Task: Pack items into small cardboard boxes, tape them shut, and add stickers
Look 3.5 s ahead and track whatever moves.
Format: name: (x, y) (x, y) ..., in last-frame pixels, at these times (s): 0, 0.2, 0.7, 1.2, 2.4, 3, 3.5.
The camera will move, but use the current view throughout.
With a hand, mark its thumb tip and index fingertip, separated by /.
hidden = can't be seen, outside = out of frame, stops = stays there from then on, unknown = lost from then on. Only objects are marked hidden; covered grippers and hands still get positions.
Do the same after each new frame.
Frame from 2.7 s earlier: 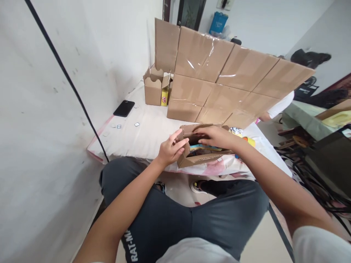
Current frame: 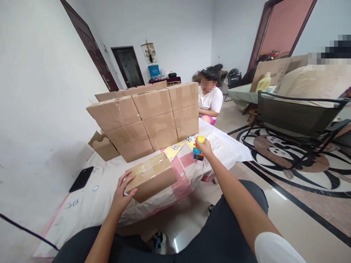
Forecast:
orange and blue tape dispenser with yellow roll: (200, 148) (202, 142) (199, 149) (204, 149) (203, 155) (205, 158) (204, 159)
left hand: (135, 186)/(134, 177) (135, 186)/(134, 177) (173, 173)/(172, 169) (204, 154)/(204, 158) (201, 170)/(194, 183) (201, 172)/(192, 183) unknown
right hand: (195, 141)/(197, 140) (199, 133)/(200, 134) (196, 140)/(197, 139) (209, 139)/(203, 142) (208, 140)/(204, 143) (209, 142)/(205, 146) (207, 145)/(204, 147)

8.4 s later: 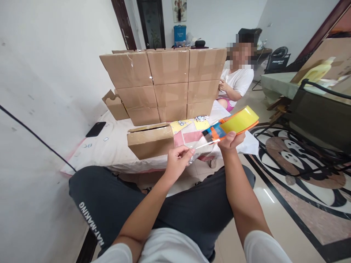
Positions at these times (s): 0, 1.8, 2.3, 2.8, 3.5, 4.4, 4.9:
orange and blue tape dispenser with yellow roll: (231, 126) (200, 145) (217, 125) (203, 133) stops
strip of clear tape: (201, 148) (185, 148) (167, 142) (153, 136) (137, 128) (142, 128) (146, 132)
left hand: (196, 149)/(191, 158) (188, 145)/(185, 157) (164, 136)/(167, 143) (146, 138)/(150, 134) (128, 138)/(125, 132) (146, 141)/(146, 133) (151, 143)/(143, 129)
right hand: (235, 124)/(226, 122) (202, 130)/(197, 134) (225, 117)/(220, 121) (209, 126)/(208, 128) (147, 118)/(152, 123) (145, 118)/(152, 118) (148, 128)/(154, 122)

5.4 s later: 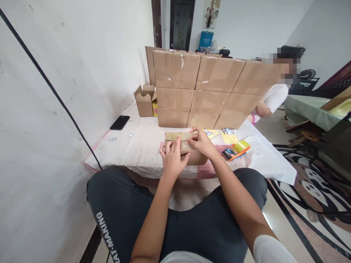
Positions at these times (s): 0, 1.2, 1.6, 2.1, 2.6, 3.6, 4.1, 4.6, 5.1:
strip of clear tape: (185, 141) (190, 142) (192, 144) (190, 143) (190, 144) (193, 143) (191, 147) stops
small white sticker: hidden hidden hidden (230, 131) (230, 132) (211, 151) (206, 161) stops
left hand: (188, 153)/(180, 136) (186, 150)/(187, 151) (190, 149)/(193, 141) (184, 153)/(191, 140) (185, 154)/(191, 141) (187, 149)/(194, 141) (188, 149)/(192, 143) (188, 151)/(189, 146) (186, 151)/(190, 146)
right hand: (189, 141)/(190, 133) (208, 136)/(211, 141) (245, 129)/(242, 131) (231, 133)/(230, 133) (231, 135)/(230, 138) (212, 150)/(212, 153) (206, 159)/(200, 151) (206, 163)/(202, 155) (208, 161)/(202, 156)

